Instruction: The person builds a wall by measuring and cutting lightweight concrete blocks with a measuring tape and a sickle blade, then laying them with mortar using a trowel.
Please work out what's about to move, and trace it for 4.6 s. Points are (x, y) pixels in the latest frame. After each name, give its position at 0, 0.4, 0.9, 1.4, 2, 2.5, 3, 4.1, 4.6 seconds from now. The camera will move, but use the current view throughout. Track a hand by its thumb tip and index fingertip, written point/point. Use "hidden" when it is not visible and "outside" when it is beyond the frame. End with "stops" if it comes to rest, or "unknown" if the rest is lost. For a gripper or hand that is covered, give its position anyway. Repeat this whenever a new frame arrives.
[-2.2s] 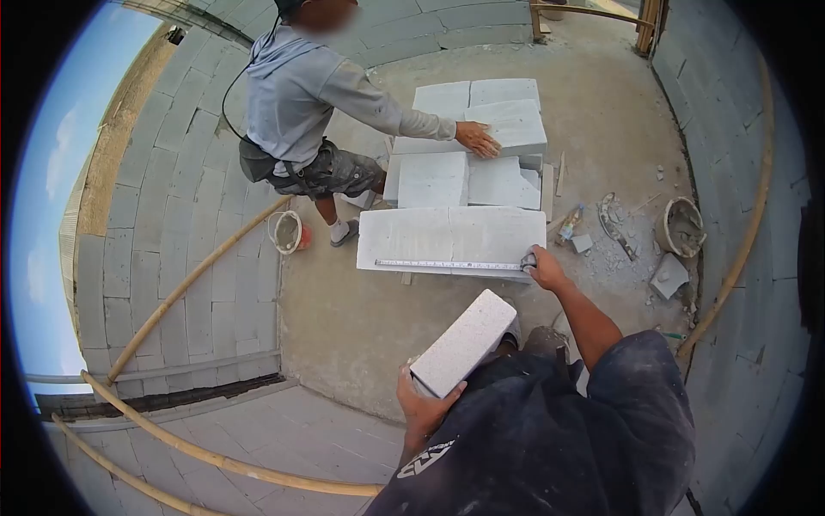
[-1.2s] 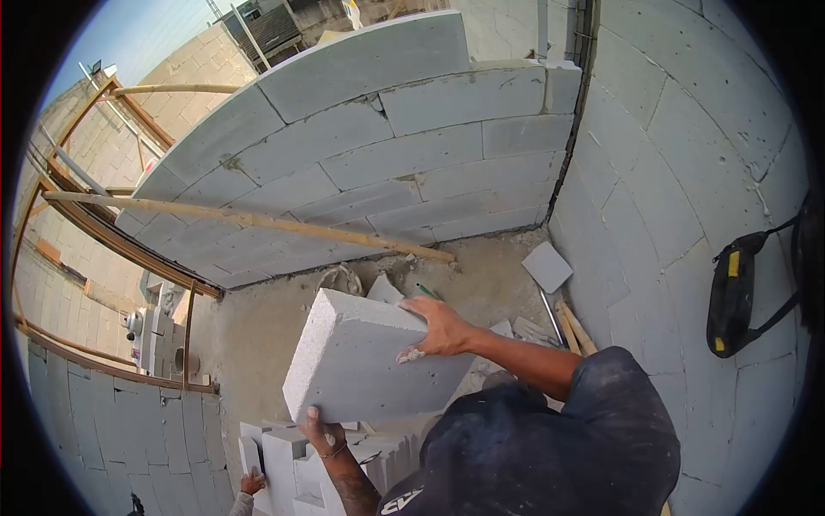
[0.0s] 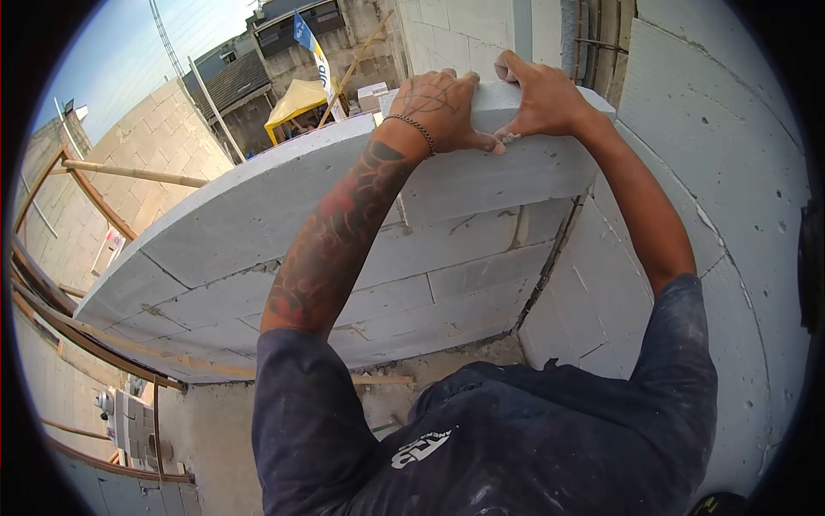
short rectangular concrete block: (496, 152) (540, 140) (524, 143) (524, 148) (459, 219) (320, 501) outside outside outside
left hand: (495, 153)/(464, 86) (481, 147)/(459, 83) (466, 149)/(446, 86) (468, 149)/(452, 86) (416, 319)/(312, 284) (400, 429)/(396, 407) outside/(337, 501) outside outside
right hand: (501, 134)/(509, 74) (491, 131)/(497, 76) (481, 138)/(486, 83) (491, 139)/(489, 70) (520, 168)/(516, 95) (401, 397)/(349, 358) (321, 490)/(280, 478) outside outside

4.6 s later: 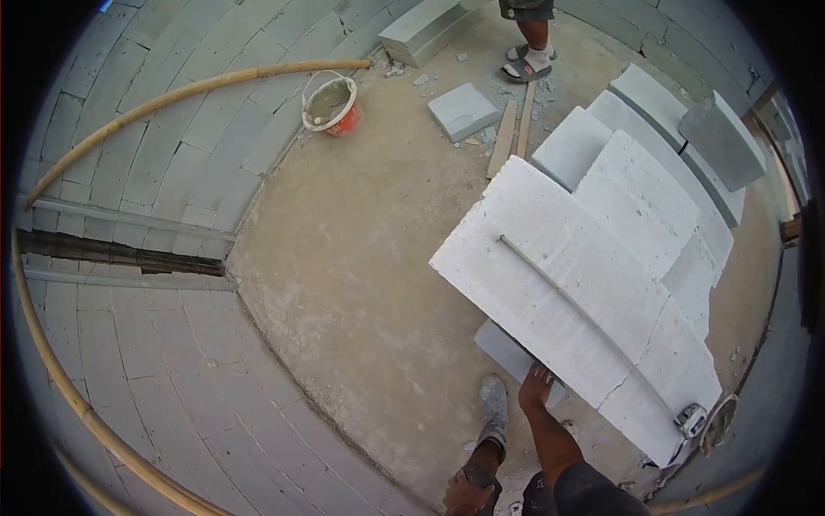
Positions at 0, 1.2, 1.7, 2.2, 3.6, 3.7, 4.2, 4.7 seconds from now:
short rectangular concrete block: (513, 359) (529, 371) stops
squarish concrete block piece: (637, 204) (637, 204) (637, 204) (624, 212) (686, 181) (690, 187) stops
long concrete block with a broken corner: (683, 273) (683, 273) (683, 273) (683, 273) (683, 273) (683, 273) (628, 222) (649, 231)
left hand: (490, 485)/(467, 475) (547, 483)/(526, 468) (676, 367)/(671, 328) (656, 216)/(610, 261) (724, 218)/(690, 219) (714, 219)/(679, 220) (713, 238)/(681, 233) (622, 232)/(589, 262)
right hand: (528, 379)/(540, 360) (634, 478)/(630, 481) (699, 374)/(709, 360) (694, 331)/(707, 314) (723, 250)/(726, 245) (703, 310)/(707, 302) (681, 328)/(677, 326) (708, 328)/(698, 330)

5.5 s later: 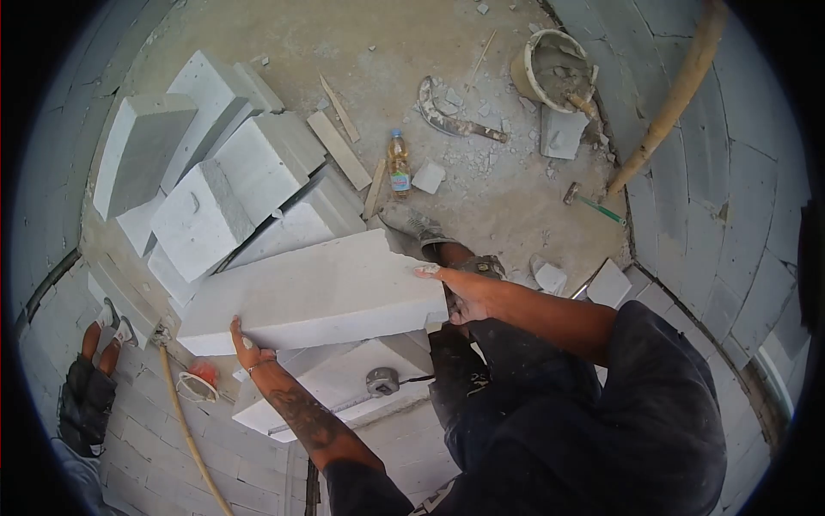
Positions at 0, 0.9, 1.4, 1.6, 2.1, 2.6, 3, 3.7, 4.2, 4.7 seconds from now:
tape measure: (382, 382) (382, 382) (382, 382) (382, 382) (382, 382) (374, 381) (538, 444) (583, 438) (604, 416) (485, 245)
long concrete block with a broken corner: (320, 294) (535, 330) (533, 249) (526, 226) (509, 219) stops
left hand: (234, 314)/(241, 311) (537, 341)/(520, 329) (524, 254)/(508, 247) (518, 239)/(503, 234) (516, 246)/(503, 250) (387, 370)/(348, 382) (551, 445)/(544, 441) (600, 440)/(594, 416) (612, 426)/(614, 404) (509, 254)/(501, 253)
right hand: (420, 270)/(422, 290) (590, 387)/(573, 383) (592, 290)/(581, 288) (583, 258)/(574, 260) (569, 269)/(571, 265) (519, 308)/(519, 301) (544, 364)/(527, 353) (656, 398)/(652, 390) (706, 373)/(706, 367) (585, 272)/(583, 267)

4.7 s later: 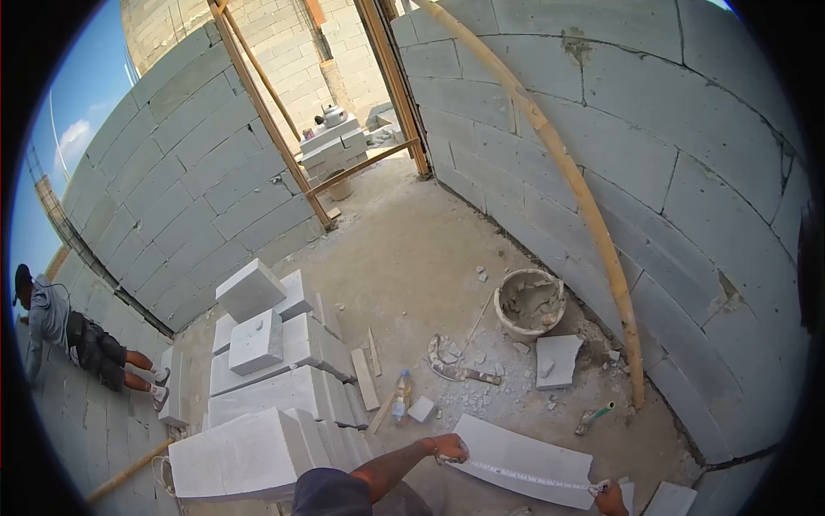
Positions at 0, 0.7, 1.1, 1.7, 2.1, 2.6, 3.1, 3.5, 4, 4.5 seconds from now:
tape measure: (449, 455) (455, 420) (446, 404) (452, 409) (456, 407) (457, 407) (458, 409) (457, 407) (455, 411) (449, 420)
left hand: (464, 457)/(460, 461) (460, 424)/(461, 420) (450, 409)/(450, 405) (454, 414)/(456, 410) (459, 412)/(460, 408) (459, 410)/(457, 407) (459, 410)/(457, 408) (459, 410)/(459, 407) (456, 413)/(457, 411) (452, 422)/(451, 419)
right hand: (600, 491)/(599, 488) (548, 456)/(548, 447) (548, 448)/(548, 443) (558, 455)/(563, 449) (559, 455)/(562, 449) (558, 453)/(562, 448) (563, 449)/(566, 446) (563, 447)/(568, 444) (561, 451)/(566, 448) (555, 465)/(558, 462)

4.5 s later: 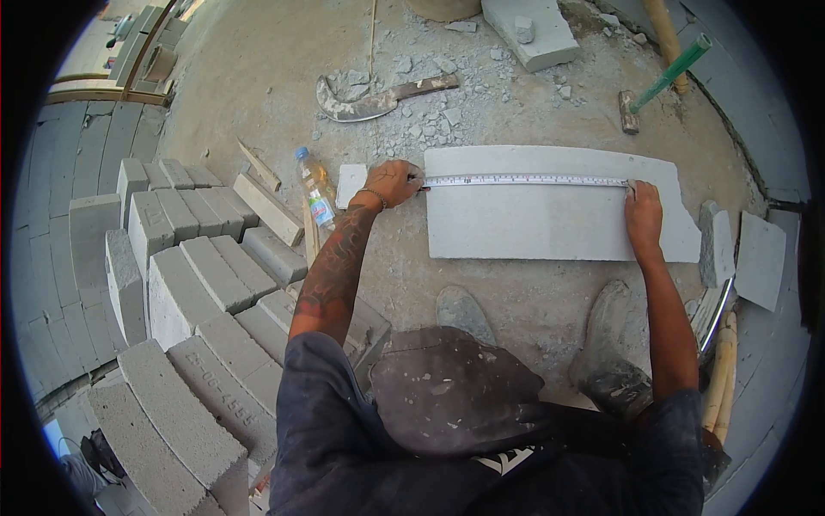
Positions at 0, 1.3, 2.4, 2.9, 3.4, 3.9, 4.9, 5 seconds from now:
tape measure: (410, 181) (400, 311) hidden hidden hidden hidden hidden hidden
curved sickle: (376, 104) (376, 104) (377, 104) (399, 116) (612, 160) (643, 217) (640, 256) (648, 234)
hammer with green handle: (661, 83) (661, 83) (661, 83) (661, 83) (661, 83) (661, 83) (572, 60) (550, 78)
left hand: (418, 182)/(414, 179) (410, 320)/(393, 287) outside/(94, 454) (505, 220)/(487, 170) (602, 387)/(609, 344) (650, 375)/(628, 349) (555, 15)/(547, 25) (482, 43)/(479, 50)
right hand: (632, 192)/(634, 186) (649, 209)/(650, 197) (431, 100)/(427, 74) (434, 137)/(441, 122) (662, 232)/(669, 213) (650, 300)/(658, 287) (636, 329)/(645, 312) (646, 311)/(654, 293)

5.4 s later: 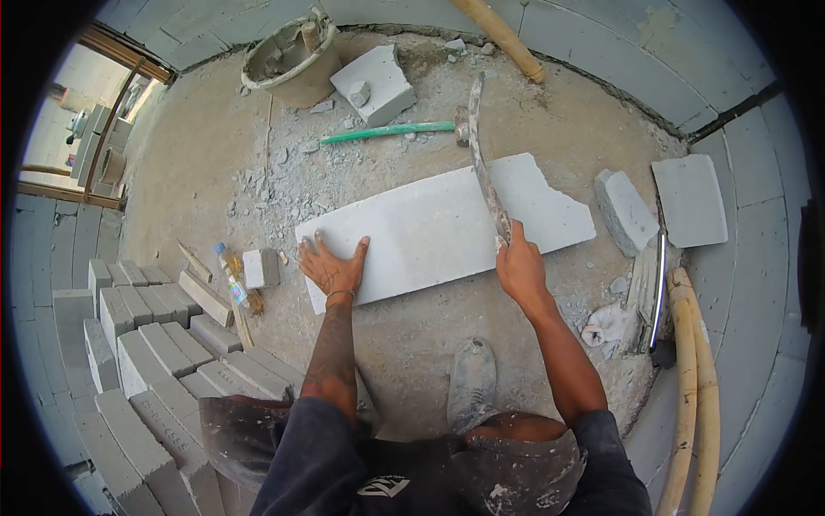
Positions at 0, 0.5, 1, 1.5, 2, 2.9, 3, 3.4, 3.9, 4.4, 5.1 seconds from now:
curved sickle: (481, 165) (460, 145) (480, 128) (477, 143) (480, 189) (496, 218) (532, 194) (516, 179) (517, 117) (528, 75) (468, 157)
left hand: (366, 242)/(314, 234) (356, 253)/(301, 257) (355, 252)/(303, 257) (355, 249)/(303, 256) (354, 243)/(302, 252) (357, 250)/(302, 256) (356, 250)/(303, 257) (357, 251)/(303, 257) (357, 251)/(304, 257) (356, 253)/(303, 261) (354, 239)/(302, 248)
right hand: (503, 246)/(513, 226) (485, 224)/(496, 213) (488, 218)/(501, 205) (493, 232)/(502, 222) (502, 268)/(514, 258) (511, 304)/(520, 297) (517, 305)/(528, 300) (519, 287)/(530, 279) (498, 240)/(515, 229) (497, 190)/(514, 185) (489, 226)/(503, 222)

